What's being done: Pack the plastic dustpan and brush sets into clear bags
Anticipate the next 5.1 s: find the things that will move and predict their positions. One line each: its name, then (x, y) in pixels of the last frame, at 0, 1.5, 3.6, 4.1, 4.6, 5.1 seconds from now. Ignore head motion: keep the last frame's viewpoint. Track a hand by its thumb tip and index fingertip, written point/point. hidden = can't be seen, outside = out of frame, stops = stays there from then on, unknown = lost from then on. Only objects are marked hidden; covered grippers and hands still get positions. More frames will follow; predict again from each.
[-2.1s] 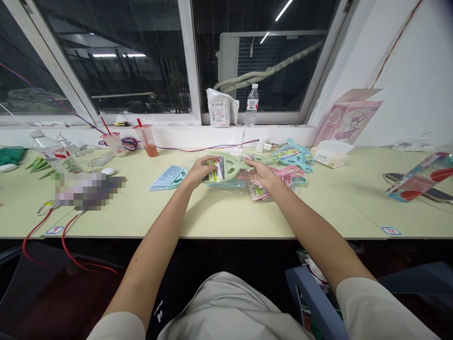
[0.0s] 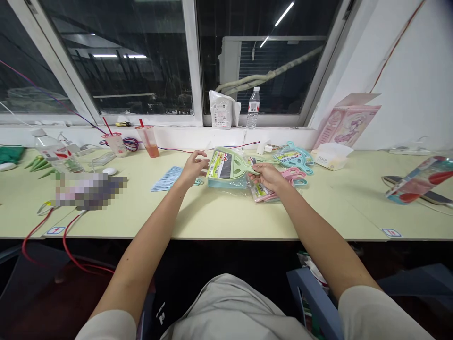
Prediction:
green dustpan and brush set in clear bag: (230, 166) (229, 171) (225, 178) (228, 172) stops
left hand: (211, 164)/(207, 158) (215, 168)/(220, 160) (207, 162)/(205, 164) (209, 167)/(206, 158) (212, 167)/(209, 161) (215, 173)/(215, 159)

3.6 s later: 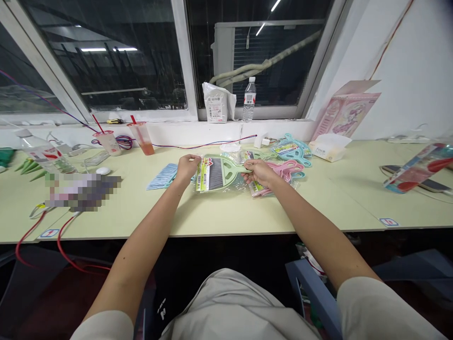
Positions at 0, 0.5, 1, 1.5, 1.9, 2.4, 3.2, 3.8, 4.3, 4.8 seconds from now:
green dustpan and brush set in clear bag: (221, 174) (224, 168) (223, 167) (224, 168) (224, 165) (227, 164) (217, 169) (227, 183) stops
left hand: (202, 158)/(200, 161) (204, 163)/(201, 154) (207, 163)/(204, 157) (210, 169)/(210, 154) (209, 162)/(204, 148) (205, 160)/(200, 160) (201, 157)/(196, 156) (213, 163)/(208, 161) (204, 163)/(203, 163) (221, 163)/(208, 165)
right hand: (243, 166)/(244, 166) (246, 165)/(246, 164) (246, 164)/(246, 164) (247, 164)/(247, 164) (247, 164)/(248, 163) (246, 163)/(248, 163) (234, 186)/(234, 179) (247, 150)/(242, 151) (238, 166)/(245, 164) (240, 165)/(248, 161)

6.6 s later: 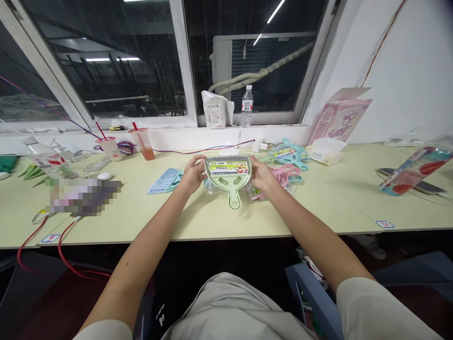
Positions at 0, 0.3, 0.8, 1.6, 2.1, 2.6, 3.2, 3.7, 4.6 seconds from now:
green dustpan and brush set in clear bag: (229, 177) (234, 178) (227, 160) (246, 154) (256, 153) (259, 157) stops
clear plastic bag: hidden hidden hidden (225, 179) (227, 180) (225, 178) (225, 169) (229, 159) (230, 158)
yellow-green paper label: hidden hidden hidden hidden hidden hidden (206, 174) (198, 173) (197, 176)
left hand: (208, 161)/(205, 159) (211, 164)/(211, 157) (210, 160)/(206, 161) (226, 176)/(224, 167) (229, 190)/(230, 189) (215, 179)/(215, 175) (202, 168)/(200, 161) (194, 173)/(196, 166) (187, 180)/(188, 158)
right hand: (247, 155)/(250, 158) (249, 157)/(252, 156) (261, 144)/(264, 149) (271, 166)/(267, 151) (277, 153)/(272, 145) (260, 150)/(258, 143) (237, 165)/(241, 156) (242, 162)/(244, 161) (241, 161)/(244, 163)

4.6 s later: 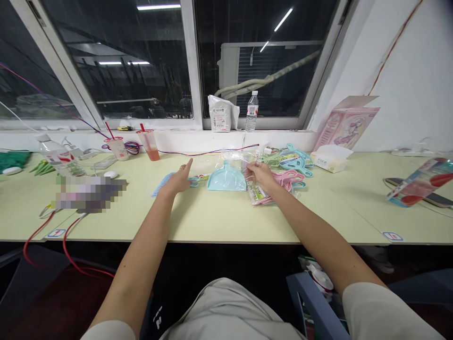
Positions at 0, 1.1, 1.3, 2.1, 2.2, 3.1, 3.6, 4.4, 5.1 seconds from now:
blue hand brush: (168, 180) (192, 173) (196, 172) (217, 173) (217, 174) (220, 177) (218, 177) (217, 170) (215, 171)
clear plastic bag: (234, 161) (234, 168) (236, 172) (239, 178) (239, 178) (235, 175) (228, 177) (223, 170) (223, 170)
left hand: (191, 182)/(192, 159) (208, 175)/(211, 159) (211, 175)/(216, 161) (220, 178)/(227, 174) (219, 177)/(227, 172) (209, 170)/(209, 164) (211, 169)/(202, 164) (206, 165)/(204, 165) (205, 164)/(198, 164)
right hand: (245, 165)/(248, 167) (245, 160)/(248, 164) (241, 165)/(245, 165) (232, 174)/(234, 169) (232, 173)/(236, 170) (239, 171)/(239, 167) (234, 177)/(232, 173) (239, 174)/(241, 167) (240, 166)/(240, 167)

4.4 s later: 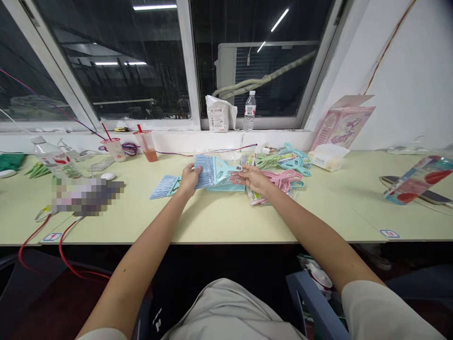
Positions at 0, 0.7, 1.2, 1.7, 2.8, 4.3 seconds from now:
blue hand brush: (214, 171) (213, 172) (226, 167) (227, 161) (227, 165) (223, 164)
left hand: (205, 166)/(202, 166) (204, 165)/(197, 165) (199, 162)/(196, 165) (189, 153)/(201, 159) (219, 171)/(211, 164) (208, 168)/(203, 174)
right hand: (237, 174)/(239, 167) (238, 167)/(239, 167) (248, 163)/(250, 163) (250, 165)/(251, 162) (242, 162)/(242, 164) (243, 162)/(246, 164)

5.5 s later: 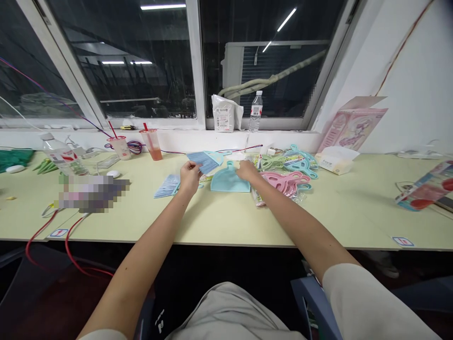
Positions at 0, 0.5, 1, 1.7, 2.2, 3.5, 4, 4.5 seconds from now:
blue hand brush: (209, 161) (229, 177) (230, 183) (229, 179) (229, 187) hidden hidden (240, 175)
blue dustpan: (230, 179) (239, 179) (241, 186) (232, 190) (233, 197) hidden hidden (242, 183)
clear plastic bag: (200, 163) (193, 169) stops
yellow-green paper label: (205, 179) hidden hidden hidden hidden (209, 179) (210, 179) (234, 176)
left hand: (204, 164)/(197, 167) (218, 177)/(218, 178) (222, 180)/(223, 176) (227, 178)/(217, 163) (229, 178)/(226, 178) (208, 181)/(208, 185) (207, 178)/(208, 183) (219, 174)/(225, 175)
right hand: (234, 170)/(238, 166) (243, 172)/(242, 170) (247, 173)/(244, 174) (242, 169)/(242, 168) (233, 179)/(232, 178) unknown

